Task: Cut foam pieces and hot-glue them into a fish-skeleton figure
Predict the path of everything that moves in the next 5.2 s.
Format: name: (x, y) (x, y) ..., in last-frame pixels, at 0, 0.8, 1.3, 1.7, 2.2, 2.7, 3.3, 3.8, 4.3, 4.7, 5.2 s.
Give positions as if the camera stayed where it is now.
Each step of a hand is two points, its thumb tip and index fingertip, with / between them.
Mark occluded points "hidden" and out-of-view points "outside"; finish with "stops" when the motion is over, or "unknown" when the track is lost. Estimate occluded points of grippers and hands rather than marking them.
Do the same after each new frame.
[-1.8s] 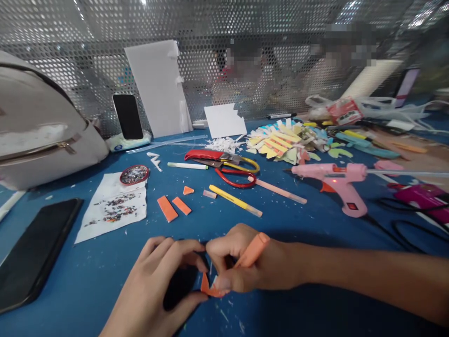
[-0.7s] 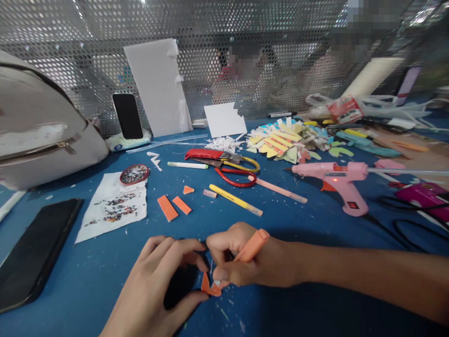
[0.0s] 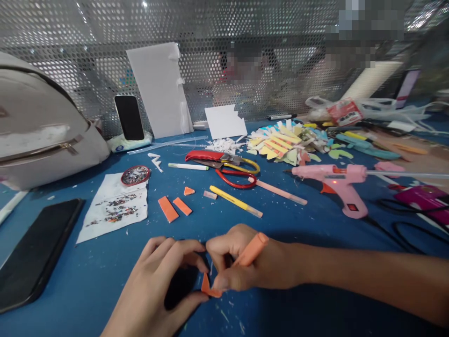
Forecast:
orange marker pen: (244, 259) (246, 263) (246, 259) (245, 258) (245, 254) (243, 252) (244, 250) (243, 250) (243, 248) stops
right hand: (211, 300)/(232, 280) (214, 314)/(230, 286) (211, 296)/(232, 282) (210, 287)/(232, 278) (208, 277)/(234, 270) (208, 275)/(232, 269) (208, 269)/(230, 267) (206, 269)/(230, 267) (208, 262)/(233, 264) (207, 261)/(233, 265) (207, 259)/(232, 260)

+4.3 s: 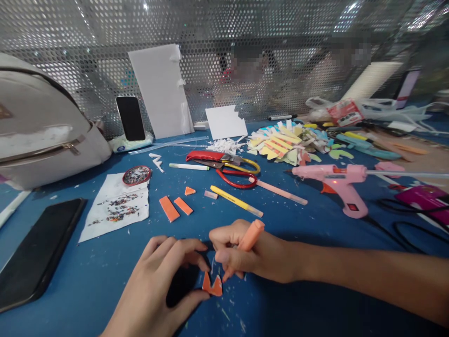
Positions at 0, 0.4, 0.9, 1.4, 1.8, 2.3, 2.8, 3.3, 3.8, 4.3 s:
orange marker pen: (244, 247) (244, 246) (244, 245) (245, 252) (246, 254) (247, 253) (250, 251) stops
right hand: (209, 260)/(234, 262) (208, 259)/(234, 264) (208, 257)/(233, 259) (210, 267)/(236, 266) (211, 273)/(237, 268) (214, 279)/(237, 270) (213, 272)/(238, 265) (211, 269)/(239, 265) stops

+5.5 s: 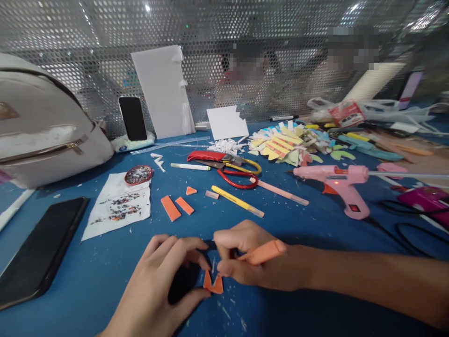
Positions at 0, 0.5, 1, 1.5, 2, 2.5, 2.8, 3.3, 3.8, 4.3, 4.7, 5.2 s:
orange marker pen: (254, 257) (253, 256) (254, 261) (253, 265) (254, 262) (253, 257) (251, 251) (252, 258) (253, 267) (254, 266) (249, 265) (249, 268)
left hand: (204, 278)/(207, 251) (203, 278)/(206, 250) (202, 277)/(206, 251) (202, 278)/(207, 252) (202, 280)/(206, 252) (202, 277)/(206, 252) (203, 280)/(206, 253) (207, 282)/(208, 252) (202, 287)/(207, 255) stops
right hand: (214, 279)/(237, 274) (213, 268)/(236, 267) (213, 279)/(234, 274) (212, 282)/(235, 273) (213, 272)/(237, 268) (212, 268)/(238, 264) (211, 260)/(239, 260) (211, 270)/(233, 266) (211, 279)/(228, 272) (214, 285)/(231, 270) (210, 288)/(228, 268) (215, 301)/(228, 273)

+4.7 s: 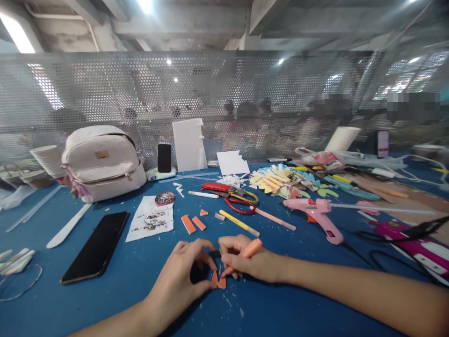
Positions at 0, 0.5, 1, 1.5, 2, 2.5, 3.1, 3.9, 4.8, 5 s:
right hand: (219, 261)/(230, 264) (222, 265)/(230, 267) (222, 263)/(231, 267) (222, 256)/(231, 265) (222, 253)/(231, 263) (220, 249)/(232, 261) (222, 267)/(231, 268) (224, 271)/(231, 271) (223, 269)/(231, 269) (223, 267)/(232, 268)

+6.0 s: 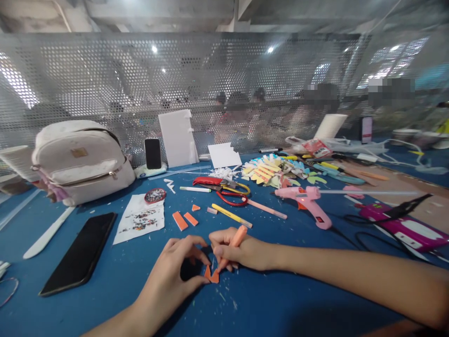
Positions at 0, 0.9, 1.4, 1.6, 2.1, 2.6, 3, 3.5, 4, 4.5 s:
orange marker pen: (233, 246) (237, 238) (239, 239) (239, 239) (238, 241) (235, 249) (234, 254) (232, 256) (235, 255) (236, 256)
left hand: (206, 276)/(207, 249) (200, 272)/(205, 244) (201, 274)/(205, 239) (215, 295)/(210, 239) (198, 284)/(211, 237) (200, 286)/(205, 231) (203, 286)/(206, 231) (207, 288)/(206, 229) (197, 280)/(201, 227) (200, 281)/(206, 232)
right hand: (212, 252)/(223, 258) (218, 229)/(226, 250) (218, 230)/(227, 252) (217, 231)/(226, 251) (217, 232)/(227, 252) (210, 259)/(219, 258) (211, 270)/(221, 264) (211, 278)/(219, 267) (210, 275)/(222, 266) (213, 274)/(226, 267)

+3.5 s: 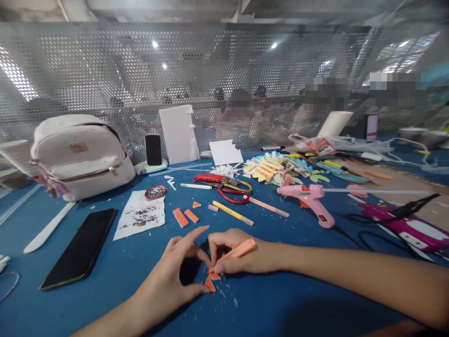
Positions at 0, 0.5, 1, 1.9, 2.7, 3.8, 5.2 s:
left hand: (208, 285)/(208, 226) (198, 277)/(202, 224) (201, 278)/(207, 229) stops
right hand: (212, 276)/(220, 265) (211, 273)/(224, 263) (214, 272)/(227, 265) (211, 255)/(226, 256) (212, 262)/(227, 262) (214, 255)/(227, 260) (213, 255)/(226, 261)

